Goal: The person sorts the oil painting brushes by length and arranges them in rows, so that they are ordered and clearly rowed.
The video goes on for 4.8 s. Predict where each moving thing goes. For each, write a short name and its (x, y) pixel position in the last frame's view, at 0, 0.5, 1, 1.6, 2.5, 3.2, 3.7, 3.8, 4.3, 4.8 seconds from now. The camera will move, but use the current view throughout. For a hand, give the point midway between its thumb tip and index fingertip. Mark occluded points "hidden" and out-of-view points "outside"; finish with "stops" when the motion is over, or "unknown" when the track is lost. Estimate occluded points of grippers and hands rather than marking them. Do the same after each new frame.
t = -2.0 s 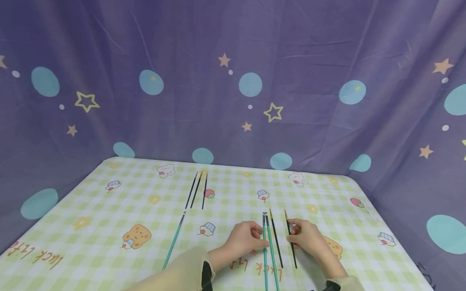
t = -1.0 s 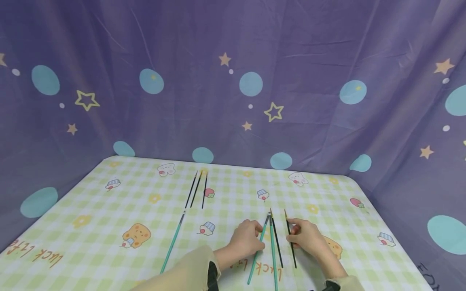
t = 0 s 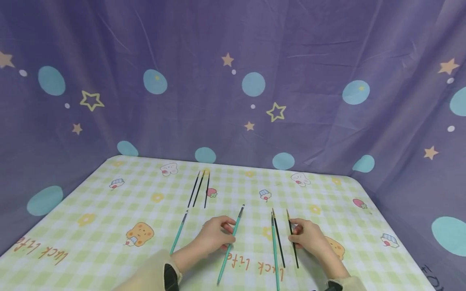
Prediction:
long teal paintbrush: (231, 245) (206, 246) (189, 248) stops
left hand: (231, 233) (206, 232) (188, 235) (184, 237) (188, 232) (223, 229) (252, 239) (257, 240) (271, 238) (269, 238)

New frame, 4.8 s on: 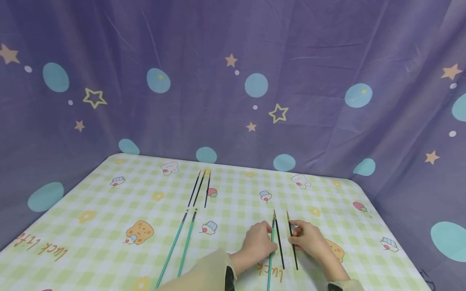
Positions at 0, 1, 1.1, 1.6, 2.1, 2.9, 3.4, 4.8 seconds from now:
long teal paintbrush: (271, 251) (252, 250) (249, 250) (227, 248) (205, 248) (193, 247) (194, 248) (200, 242)
left hand: (268, 239) (251, 236) (248, 236) (225, 234) (205, 232) (191, 232) (192, 233) (260, 231)

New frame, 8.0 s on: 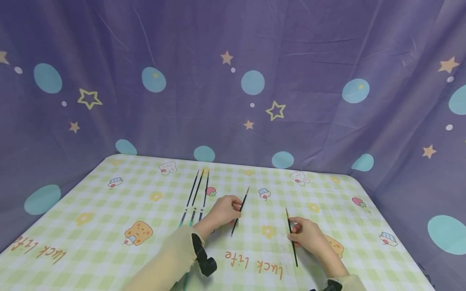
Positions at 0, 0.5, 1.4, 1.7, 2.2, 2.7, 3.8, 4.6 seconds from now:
short black paintbrush: (240, 211) (224, 196) (213, 188) stops
short black paintbrush: (292, 237) (292, 237) (292, 237) (292, 237) (291, 237) (286, 233) (230, 200) (220, 191)
left hand: (236, 209) (219, 194) (209, 186) stops
right hand: (282, 227) (282, 227) (283, 228) (282, 228) (284, 233) (279, 229) (225, 197) (216, 189)

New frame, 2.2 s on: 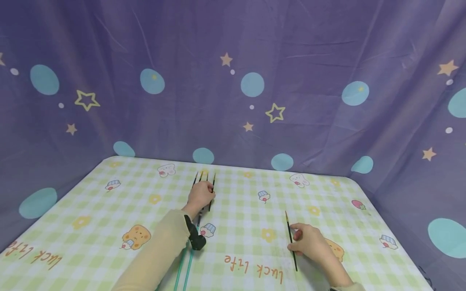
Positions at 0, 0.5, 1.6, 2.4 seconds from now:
short black paintbrush: (291, 240) (286, 236) (230, 202) (219, 193)
right hand: (284, 236) (278, 232) (224, 200) (215, 191)

